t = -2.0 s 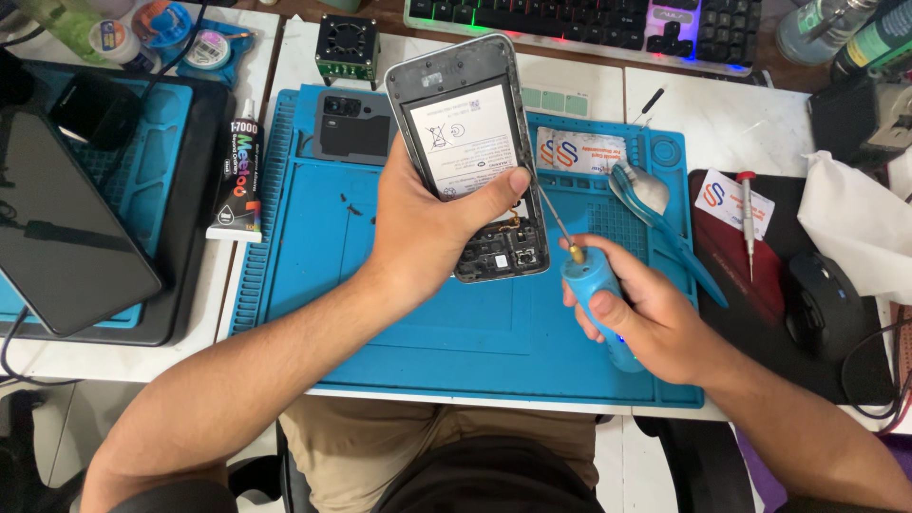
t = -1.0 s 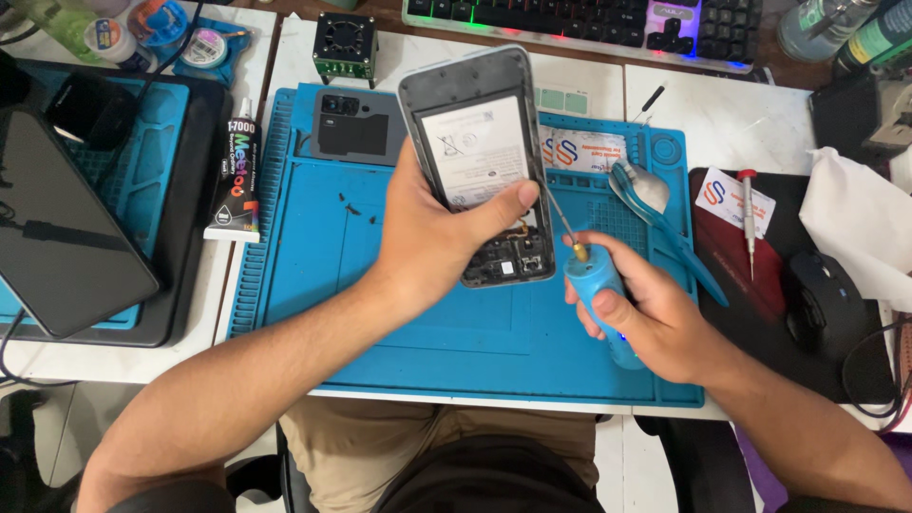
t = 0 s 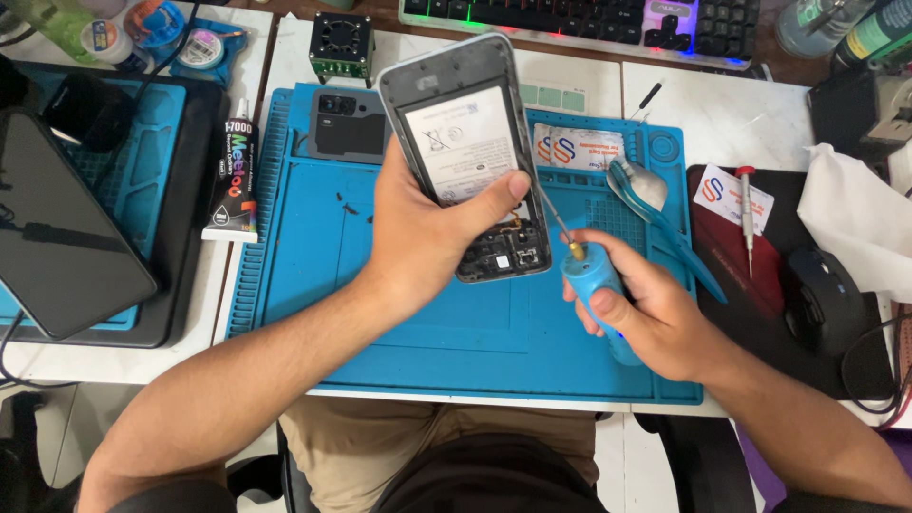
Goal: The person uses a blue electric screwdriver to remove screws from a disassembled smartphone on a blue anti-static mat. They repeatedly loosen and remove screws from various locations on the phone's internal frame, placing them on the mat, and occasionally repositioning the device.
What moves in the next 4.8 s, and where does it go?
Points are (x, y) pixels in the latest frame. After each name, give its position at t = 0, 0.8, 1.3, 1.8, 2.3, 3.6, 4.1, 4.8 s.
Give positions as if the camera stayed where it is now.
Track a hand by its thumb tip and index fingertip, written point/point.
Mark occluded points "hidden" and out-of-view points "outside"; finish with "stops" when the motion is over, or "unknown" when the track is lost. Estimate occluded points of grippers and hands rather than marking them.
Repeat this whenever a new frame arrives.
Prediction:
opened smartphone with exposed battery: (467, 157) (479, 170) (490, 185) (476, 186) (472, 182) (478, 303) stops
blue electric screwdriver: (600, 298) (605, 296) (609, 294) (599, 294) (596, 294) (639, 259) (632, 249) (601, 264)
left hand: (515, 182)/(469, 131) (527, 194)/(484, 137) (529, 197)/(494, 146) (524, 188)/(494, 148) (519, 186)/(487, 145) (514, 318)/(537, 261) (519, 196)/(530, 138) (501, 202)/(504, 190)
right hand: (597, 296)/(567, 242) (601, 295)/(572, 238) (604, 291)/(575, 234) (593, 290)/(570, 235) (590, 289)/(569, 234) (633, 256)/(608, 203) (617, 268)/(599, 220) (590, 287)/(568, 241)

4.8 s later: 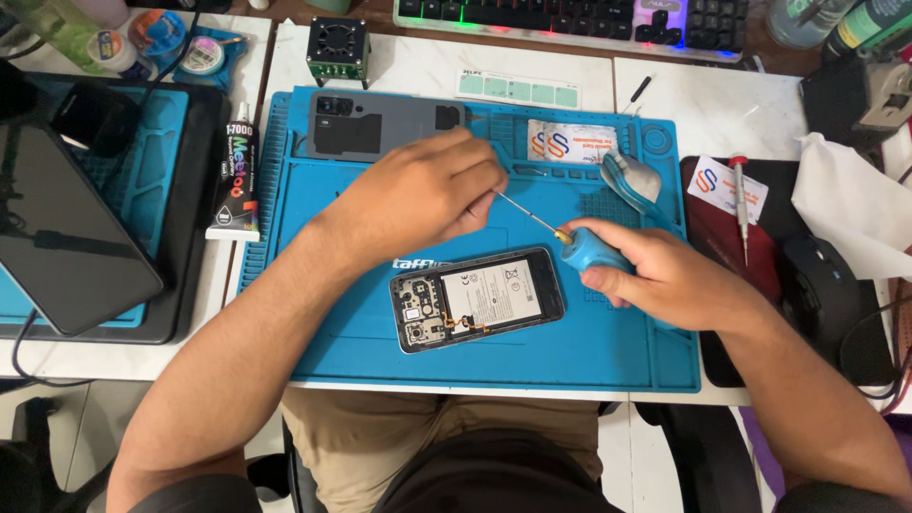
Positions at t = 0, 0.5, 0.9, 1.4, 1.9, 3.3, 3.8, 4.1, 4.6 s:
opened smartphone with exposed battery: (477, 298) (477, 298) (477, 298) (472, 301) (475, 308) (444, 149) (437, 146) (458, 161) (456, 162)
blue electric screwdriver: (591, 256) (615, 244) (614, 247) (625, 241) (662, 230) (594, 297) stops
left hand: (488, 197)/(490, 185) (366, 132)/(352, 140) (341, 196)/(359, 182) (469, 329)/(466, 243) (487, 330)/(487, 289) (462, 163)/(516, 121) (460, 161)/(509, 119) (479, 177)/(525, 137) (479, 181)/(528, 145)
right hand: (580, 279)/(559, 235) (594, 265)/(581, 218) (593, 264)/(579, 216) (600, 250)/(588, 200) (648, 205)/(637, 166) (593, 299)/(558, 238) (598, 303)/(563, 243) (601, 299)/(565, 239) (602, 298)/(568, 237)

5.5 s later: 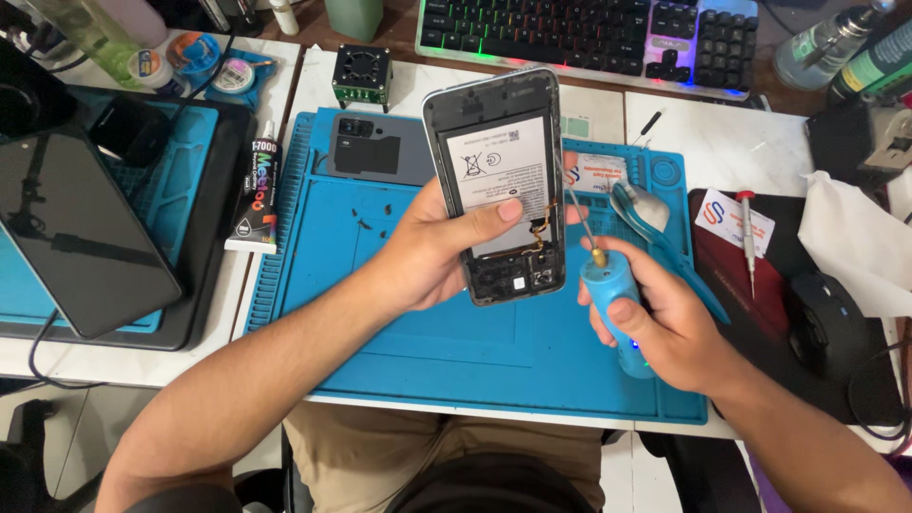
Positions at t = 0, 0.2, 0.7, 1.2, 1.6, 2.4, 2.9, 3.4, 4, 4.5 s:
opened smartphone with exposed battery: (499, 187) (499, 211) (512, 139) (520, 91) (519, 162) (492, 344) (499, 347) (500, 352) (504, 361) (501, 364)
blue electric screwdriver: (616, 306) (634, 279) (602, 303) (377, 465) (535, 382) (604, 443) (597, 425) (601, 422) (607, 421) (617, 416)
right hand: (617, 303)/(587, 245) (632, 260)/(607, 218) (531, 337)/(627, 231) outside/(366, 392) (494, 412)/(537, 314) (611, 442)/(563, 362) (604, 424)/(565, 348) (605, 420)/(568, 344) (611, 418)/(577, 339) (617, 416)/(581, 339)

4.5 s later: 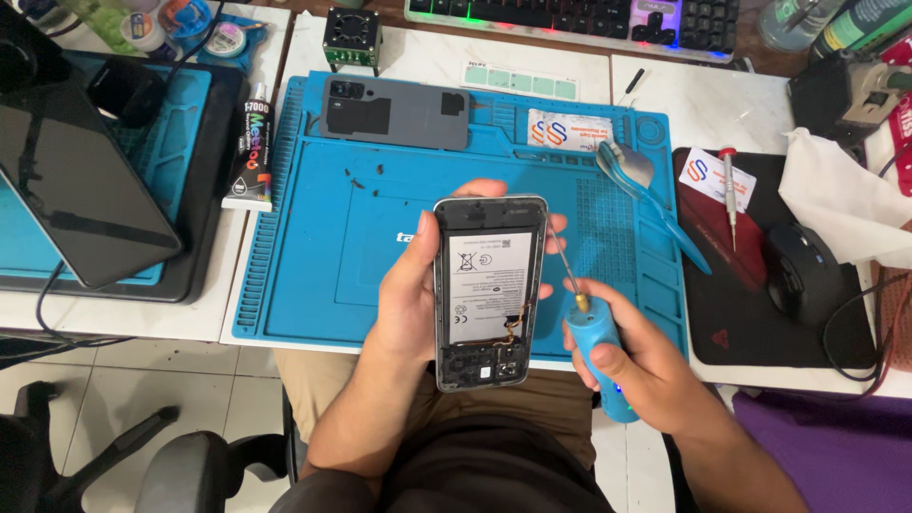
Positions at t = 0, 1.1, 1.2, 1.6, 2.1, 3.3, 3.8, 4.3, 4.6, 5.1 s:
opened smartphone with exposed battery: (487, 291) (490, 247) (487, 236) (469, 210) stops
blue electric screwdriver: (598, 352) (677, 253) (676, 241) (701, 180) (648, 231) (643, 229) (642, 225) (643, 221) stops
left hand: (420, 212)/(501, 186) (479, 138)/(565, 160) (477, 129)/(566, 151) (442, 117)/(531, 125) (445, 123)/(526, 141) (459, 132)/(537, 151) (463, 133)/(543, 148) (460, 130)/(541, 141) (457, 128)/(534, 143) (455, 127)/(534, 141)
right hand: (597, 348)/(567, 287) (655, 287)/(641, 209) (655, 275)/(640, 196) (674, 216)/(669, 139) (626, 272)/(609, 191) (627, 269)/(607, 189) (623, 264)/(607, 185) stops

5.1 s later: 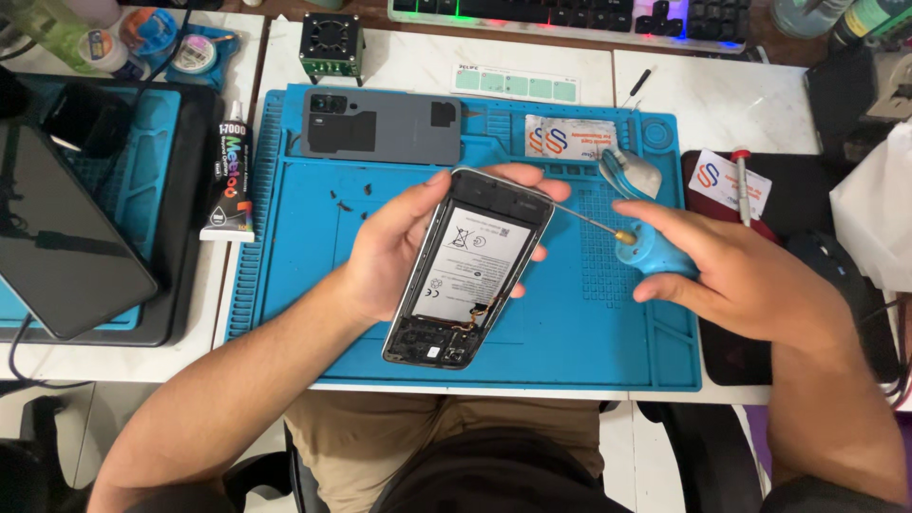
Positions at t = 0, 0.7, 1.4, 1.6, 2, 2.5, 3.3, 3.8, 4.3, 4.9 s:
opened smartphone with exposed battery: (467, 268) (464, 264) (462, 255) (451, 242) (467, 243) (475, 257) (473, 258) (472, 261) (474, 264) (466, 231)
blue electric screwdriver: (656, 252) (648, 255) (641, 254) (624, 248) (587, 298) (585, 290) (586, 288) (589, 290) (588, 287) (600, 280)
left hand: (444, 175)/(537, 183) (430, 168)/(524, 174) (394, 146)/(506, 159) (380, 138)/(471, 138) (415, 164)/(439, 151) (432, 172)/(456, 166) (432, 175)/(459, 168) (433, 176)/(463, 171) (432, 169)/(465, 170) (378, 132)/(424, 132)
right hand: (632, 300)/(616, 210) (631, 301)/(613, 208) (622, 297)/(612, 210) (609, 283)/(597, 207) (576, 305)/(550, 248) (574, 296)/(553, 237) (574, 296)/(555, 234) (575, 297)/(557, 235) (578, 295)/(559, 233) (572, 299)/(566, 233)

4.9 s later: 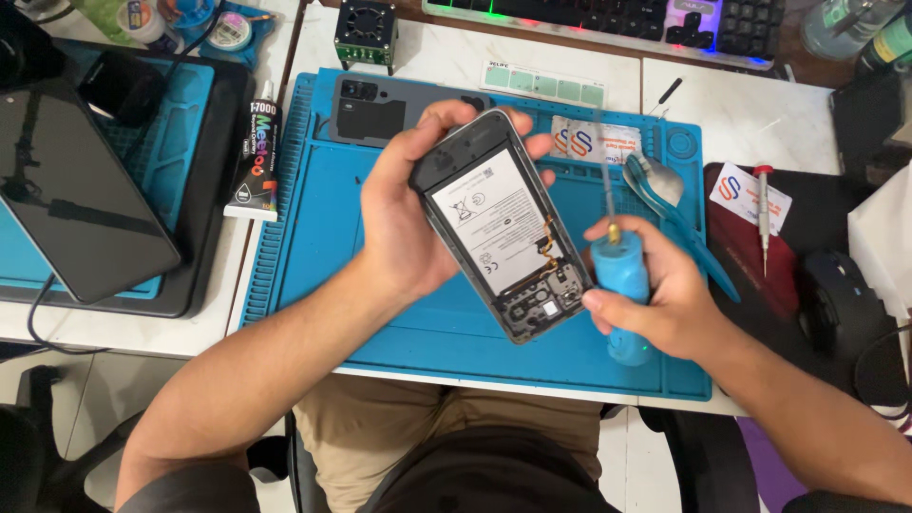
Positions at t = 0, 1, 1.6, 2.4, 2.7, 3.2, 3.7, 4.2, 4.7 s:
opened smartphone with exposed battery: (502, 225) (474, 171) (521, 220) (479, 277) (482, 273) (526, 334) (532, 220) (448, 224) (473, 240)
blue electric screwdriver: (623, 286) (613, 315) (640, 294) (651, 294) (651, 287) (655, 278) (628, 348) (605, 439) (600, 435)
left hand: (424, 120)/(468, 123) (368, 121)/(525, 132) (441, 144)/(570, 173) (498, 182)/(593, 220) (485, 175)/(585, 220) (548, 220)/(579, 304) (501, 342)/(540, 212) (355, 255)/(493, 192) (382, 258)/(519, 201)
right hand: (593, 303)/(590, 237) (612, 307)/(571, 257) (643, 292)/(603, 233) (645, 320)/(612, 247) (643, 314)/(614, 243) (622, 285)/(619, 215) (619, 310)/(647, 257) (601, 447)/(569, 365) (592, 432)/(560, 359)

